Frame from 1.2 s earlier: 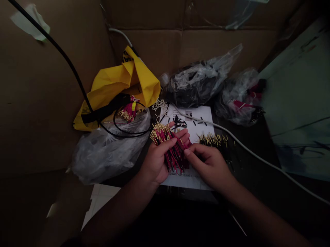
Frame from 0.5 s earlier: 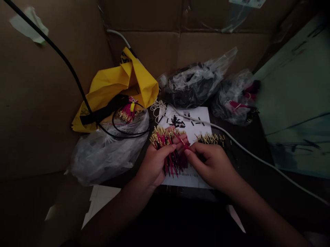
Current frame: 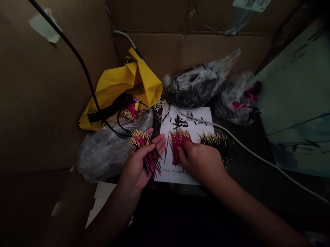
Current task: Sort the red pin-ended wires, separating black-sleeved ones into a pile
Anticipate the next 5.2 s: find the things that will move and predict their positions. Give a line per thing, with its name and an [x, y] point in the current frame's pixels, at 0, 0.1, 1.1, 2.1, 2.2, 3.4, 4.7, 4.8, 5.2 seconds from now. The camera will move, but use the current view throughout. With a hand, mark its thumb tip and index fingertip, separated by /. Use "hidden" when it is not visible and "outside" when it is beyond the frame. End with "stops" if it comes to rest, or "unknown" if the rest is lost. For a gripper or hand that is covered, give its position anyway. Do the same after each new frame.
bundle of red and black pin-ended wires: [145, 149] [145, 149] [167, 152] [166, 152] [167, 152] [161, 152] [163, 154] [163, 154] [168, 153]
left hand: [156, 145]/[150, 130] [157, 146]/[151, 130] [182, 149]/[171, 130] [178, 148]/[172, 128] [178, 149]/[173, 128] [172, 147]/[163, 130] [175, 151]/[166, 129] [176, 151]/[167, 129] [181, 151]/[171, 127]
right hand: [180, 148]/[188, 154] [179, 148]/[188, 154] [182, 158]/[184, 165] [180, 161]/[180, 165] [178, 160]/[179, 167] [191, 154]/[191, 163] [192, 161]/[194, 168] [211, 155]/[215, 162] [189, 173]/[190, 179]

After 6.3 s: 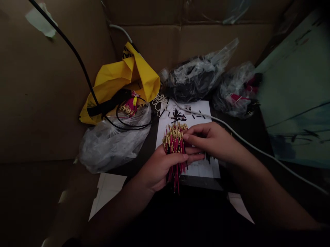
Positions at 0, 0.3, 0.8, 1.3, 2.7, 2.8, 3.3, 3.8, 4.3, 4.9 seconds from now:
bundle of red and black pin-ended wires: [175, 154] [176, 153] [166, 140] [163, 138] [159, 139] [158, 139] [156, 141] [146, 145] [147, 145] [160, 145]
small bunch of red wires: hidden hidden hidden [170, 134] [177, 133] [175, 134] [176, 136] [176, 139] [175, 139] hidden
left hand: [191, 156]/[195, 138] [192, 156]/[195, 137] [179, 140]/[178, 120] [175, 141]/[168, 114] [171, 134]/[164, 117] [170, 133]/[163, 118] [167, 133]/[161, 123] [156, 140]/[151, 128] [157, 141]/[153, 128] [174, 141]/[162, 121]
right hand: [183, 136]/[183, 142] [190, 132]/[190, 139] [222, 127]/[228, 131] [174, 145]/[178, 150] [178, 143]/[179, 150] [177, 144]/[178, 151] [177, 146]/[178, 153] [177, 146]/[182, 150] [174, 149]/[180, 154] [172, 152]/[174, 160]

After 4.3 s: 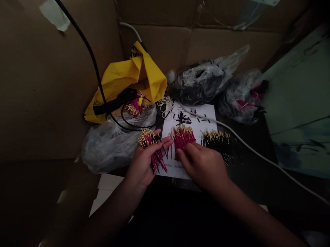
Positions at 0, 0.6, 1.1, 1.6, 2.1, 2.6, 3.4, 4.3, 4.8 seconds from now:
bundle of red and black pin-ended wires: [152, 147] [168, 149] [168, 148] [163, 145] [171, 145] [168, 145] [160, 143] [163, 145] [170, 146]
pair of black-sleeved wires: hidden [179, 143] [186, 140] [232, 145] hidden hidden hidden hidden hidden
red pin-ended wire: hidden hidden hidden hidden hidden hidden hidden [187, 150] [236, 146]
left hand: [164, 144]/[159, 130] [183, 146]/[170, 123] [183, 144]/[171, 123] [177, 143]/[166, 123] [185, 144]/[179, 122] [182, 142]/[175, 123] [174, 140]/[166, 118] [172, 136]/[169, 123] [181, 142]/[176, 125]
right hand: [181, 153]/[185, 158] [180, 156]/[181, 164] [188, 153]/[189, 163] [232, 150]/[242, 160] [187, 155]/[187, 160] [184, 152]/[182, 157] [182, 160]/[184, 166] [192, 160]/[193, 168] [236, 155]/[238, 160]

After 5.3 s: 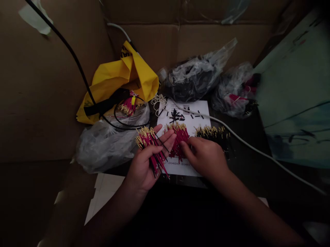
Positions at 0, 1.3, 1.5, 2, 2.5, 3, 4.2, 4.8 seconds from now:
bundle of red and black pin-ended wires: [152, 148] [160, 148] [163, 149] [165, 149] [160, 147] [161, 146] [154, 149] [154, 149]
black-sleeved wire: [162, 143] [177, 143] [196, 143] [220, 141] hidden hidden hidden hidden
left hand: [164, 148]/[159, 126] [173, 150]/[166, 124] [175, 149]/[171, 125] [175, 153]/[173, 124] [172, 150]/[172, 121] [172, 147]/[168, 121] [166, 151]/[161, 124] [168, 147]/[166, 127]
right hand: [186, 145]/[192, 152] [178, 157]/[184, 163] [195, 156]/[201, 164] [217, 144]/[224, 149] [173, 158]/[175, 165] [178, 154]/[178, 164] [167, 155]/[169, 163] [173, 151]/[172, 158]

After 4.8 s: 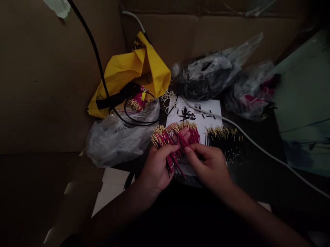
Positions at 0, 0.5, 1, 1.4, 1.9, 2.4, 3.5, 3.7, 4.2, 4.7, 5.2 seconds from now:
bundle of red and black pin-ended wires: [166, 147] [164, 146] [160, 146] [158, 151] [150, 154] [152, 154] [166, 158] [174, 162] [183, 156] [186, 159] [184, 174]
black-sleeved wire: hidden hidden hidden hidden hidden hidden [179, 154] [190, 162] [200, 157] [205, 156] [203, 163]
left hand: [181, 146]/[178, 125] [179, 141]/[173, 125] [173, 141]/[167, 127] [169, 146]/[164, 133] [162, 148]/[158, 136] [164, 149]/[160, 138] [181, 156]/[180, 141] [191, 160]/[192, 149] [201, 156]/[201, 143] [202, 160]/[204, 146] [200, 177]/[201, 163]
right hand: [185, 151]/[183, 157] [187, 149]/[186, 158] [187, 150]/[185, 157] [191, 145]/[190, 155] [181, 147]/[186, 151] [185, 150]/[181, 142] [180, 147]/[180, 147] [180, 149]/[183, 154] [191, 147]/[193, 149] [195, 143]/[194, 146] [194, 150]/[201, 154]

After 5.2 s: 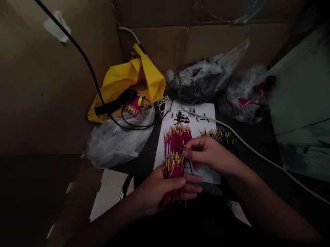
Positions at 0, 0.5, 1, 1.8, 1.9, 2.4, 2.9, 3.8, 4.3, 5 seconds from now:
bundle of red and black pin-ended wires: [173, 176] [173, 184] [155, 161] [177, 138] [181, 133] [180, 126] [176, 127] [177, 129] [179, 132] [180, 132]
black-sleeved wire: [190, 165] [204, 151] hidden hidden hidden hidden hidden hidden hidden hidden
red pin-ended wire: [184, 161] [195, 160] [184, 142] hidden hidden hidden hidden hidden hidden hidden
red pin-ended wire: hidden hidden hidden hidden hidden hidden [190, 127] [185, 133] hidden hidden
left hand: [187, 179]/[191, 166] [187, 190]/[192, 169] [167, 160]/[168, 153] [190, 137]/[194, 127] [194, 133]/[196, 124] [193, 130]/[196, 122] [188, 131]/[189, 130] [186, 132]/[194, 136] [191, 137]/[194, 135] [193, 138]/[194, 134]
right hand: [182, 153]/[190, 157] [199, 142]/[204, 146] [187, 127]/[193, 132] [212, 129]/[214, 131] [199, 134]/[200, 136] [189, 136]/[192, 132] [194, 122]/[199, 127] [192, 125]/[193, 123] [191, 125]/[194, 124] [191, 125]/[194, 129]

